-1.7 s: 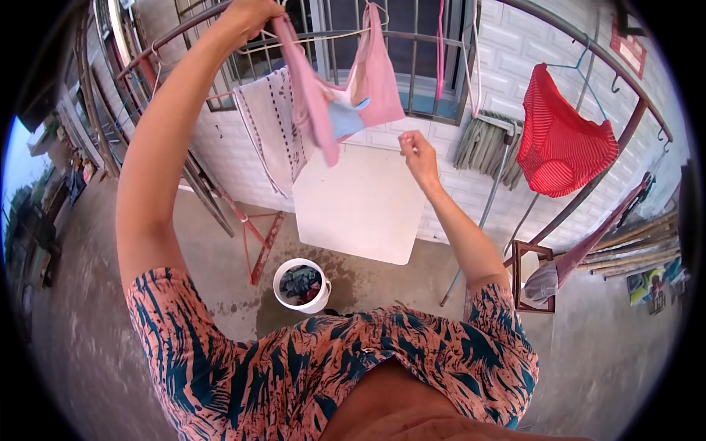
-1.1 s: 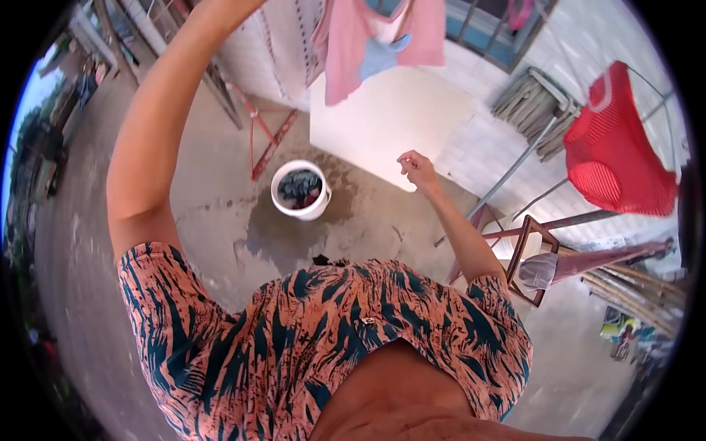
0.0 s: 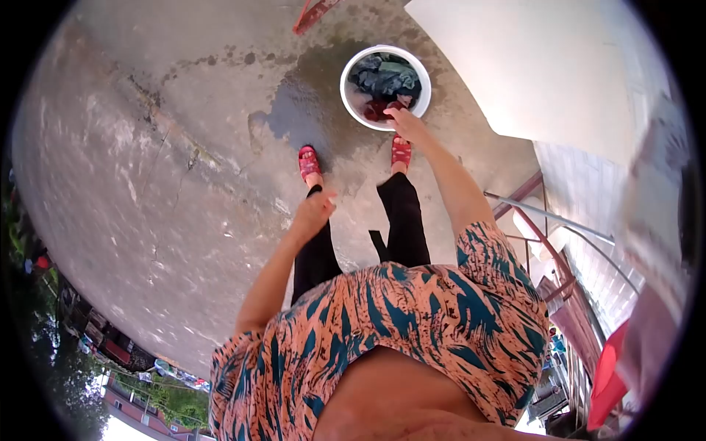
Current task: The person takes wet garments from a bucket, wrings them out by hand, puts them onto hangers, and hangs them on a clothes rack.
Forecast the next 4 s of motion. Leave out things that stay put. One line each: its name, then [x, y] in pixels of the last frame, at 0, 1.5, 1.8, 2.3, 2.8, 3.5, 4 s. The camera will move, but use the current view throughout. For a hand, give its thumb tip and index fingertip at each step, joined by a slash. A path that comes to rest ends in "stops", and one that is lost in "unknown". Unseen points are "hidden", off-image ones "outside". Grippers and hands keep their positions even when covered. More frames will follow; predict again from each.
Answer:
maroon patterned shirt: [382, 109] [352, 82] [375, 104] [417, 75] [376, 94] [406, 105] [368, 82]
left hand: [332, 203]/[334, 195] [358, 114]/[360, 99] [370, 121]/[368, 119] [356, 101]/[351, 95] [374, 109]/[372, 101] [388, 118]/[385, 85] [382, 107]/[376, 93]
right hand: [392, 122]/[389, 113] [378, 101]/[371, 90] [389, 105]/[383, 102] [473, 80]/[471, 78] [384, 115]/[381, 98] [458, 125]/[444, 130] [389, 103]/[386, 90]

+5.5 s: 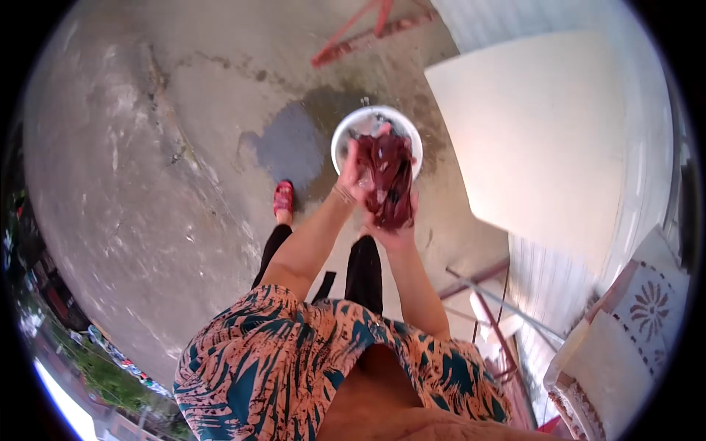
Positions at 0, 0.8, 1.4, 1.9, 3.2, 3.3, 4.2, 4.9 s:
maroon patterned shirt: [387, 179] [394, 213] [447, 354] [431, 234] [463, 204] [473, 232] [523, 351] outside
left hand: [357, 138]/[395, 136] [381, 133]/[409, 135] [518, 299]/[513, 277] [473, 176]/[476, 166] [411, 153]/[443, 122] [426, 215]/[474, 151] unknown
right hand: [417, 191]/[380, 173] [403, 231]/[363, 219] [494, 381]/[396, 359] [410, 239]/[417, 226] [514, 232]/[481, 197] [535, 243]/[505, 204] [623, 303]/[639, 217] unknown

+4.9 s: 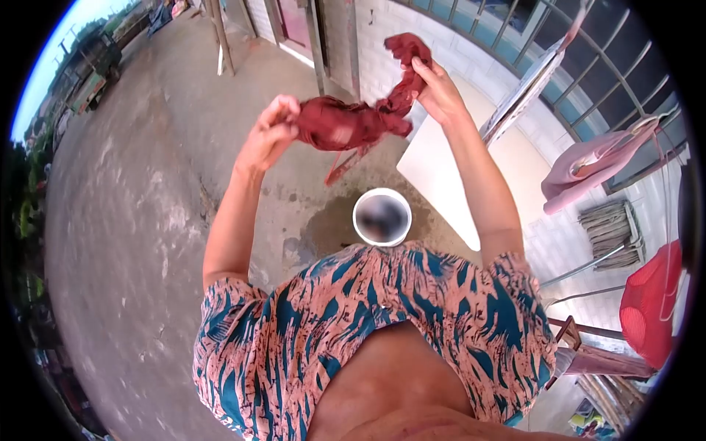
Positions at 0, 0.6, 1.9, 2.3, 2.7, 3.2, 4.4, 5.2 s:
maroon patterned shirt: [359, 119] [365, 116] [324, 152] [324, 144] [328, 137] [329, 155] [372, 130] [363, 126]
left hand: [291, 130]/[296, 110] [331, 44]/[335, 44] [305, 65]/[314, 58] [311, 79]/[313, 67] [311, 79]/[312, 71] [320, 75]/[311, 80] [327, 82]/[335, 78] [294, 67]/[307, 64]
right hand: [417, 57]/[407, 55] [380, 56]/[368, 48] [366, 74]/[364, 57] [322, 81]/[325, 79] [325, 73]/[324, 75] [324, 94]/[322, 90] [426, 76]/[416, 77] [437, 93]/[431, 89]

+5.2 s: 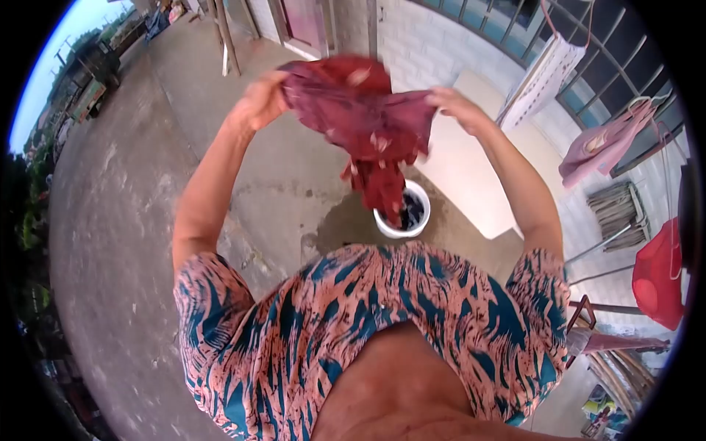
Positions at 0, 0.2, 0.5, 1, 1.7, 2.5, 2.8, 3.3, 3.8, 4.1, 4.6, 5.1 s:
maroon patterned shirt: [364, 121] [365, 126] [379, 124] [379, 118] [367, 123] [374, 141] [360, 150] [350, 124] [295, 137] [338, 143] [341, 130] [320, 163]
left hand: [288, 66]/[302, 62] [304, 74]/[319, 77] [288, 72]/[299, 66] [299, 94]/[311, 82] [275, 80]/[294, 71] [380, 136]/[382, 123] [355, 100]/[359, 92] [298, 64]/[306, 70] [245, 35]/[250, 40] [304, 115]/[311, 116] [327, 146]/[334, 145] [367, 167]/[370, 164]
right hand: [440, 83]/[434, 79] [459, 51]/[442, 54] [446, 114]/[440, 102] [438, 92]/[427, 85] [428, 103]/[420, 102] [366, 75]/[354, 78] [388, 73]/[374, 70] [368, 114]/[351, 101] [348, 125]/[336, 119] [327, 85]/[315, 89] [332, 74]/[316, 74] [272, 146]/[258, 125]

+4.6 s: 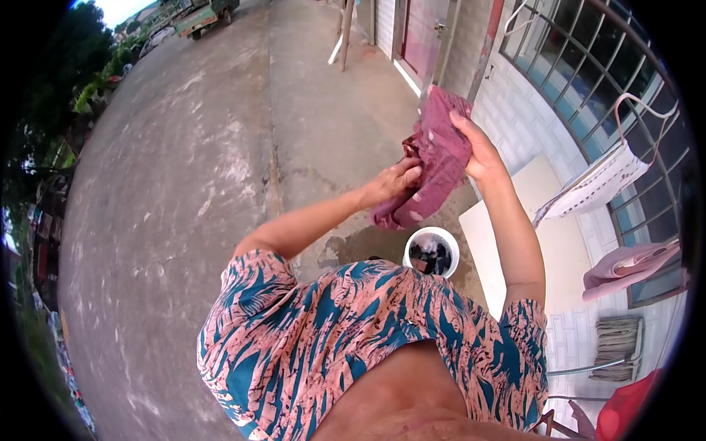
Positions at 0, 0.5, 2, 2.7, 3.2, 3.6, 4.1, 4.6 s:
maroon patterned shirt: [432, 163] [403, 181] [426, 142] [379, 133] [394, 144] [399, 146] [401, 173] [419, 184]
left hand: [411, 171]/[415, 172] [435, 204]/[437, 203] [357, 78]/[367, 73] [412, 52]/[428, 42] [387, 36]/[403, 21] [391, 54]/[401, 48] [410, 74]/[422, 70] [437, 96]/[450, 93]
right hand: [452, 115]/[437, 107] [384, 148]/[374, 124] [516, 138]/[493, 129] [430, 138]/[426, 125] [413, 138]/[406, 124] [458, 146]/[454, 144] [434, 157]/[416, 149] [455, 188]/[435, 183]

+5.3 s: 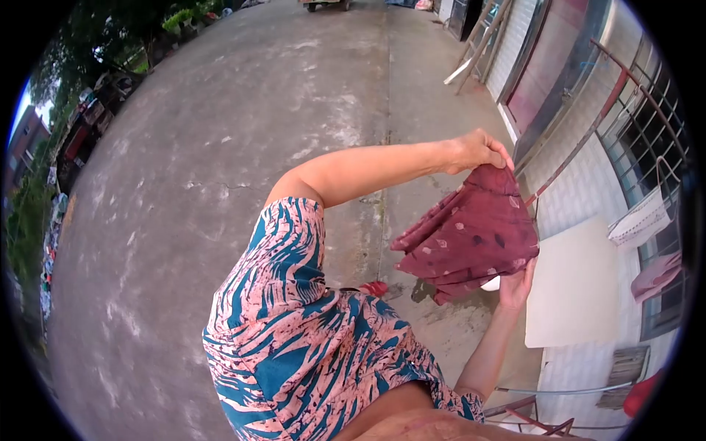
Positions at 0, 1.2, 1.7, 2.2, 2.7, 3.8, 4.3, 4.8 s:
maroon patterned shirt: [474, 237] [446, 258] [440, 277] [458, 264] [495, 239] [565, 230] [551, 246] [554, 267]
left hand: [502, 168]/[510, 170] [465, 206]/[471, 199] [477, 222]/[473, 243] [451, 251]/[441, 247] [493, 202]/[483, 181] [632, 217]/[628, 204] [573, 191]/[567, 172] outside
right hand: [534, 260]/[531, 242] [477, 234]/[473, 236] [483, 245]/[484, 248] [523, 256]/[528, 258] [567, 240]/[568, 249] [621, 229]/[623, 211] [597, 225]/[589, 210] [571, 229]/[583, 222]

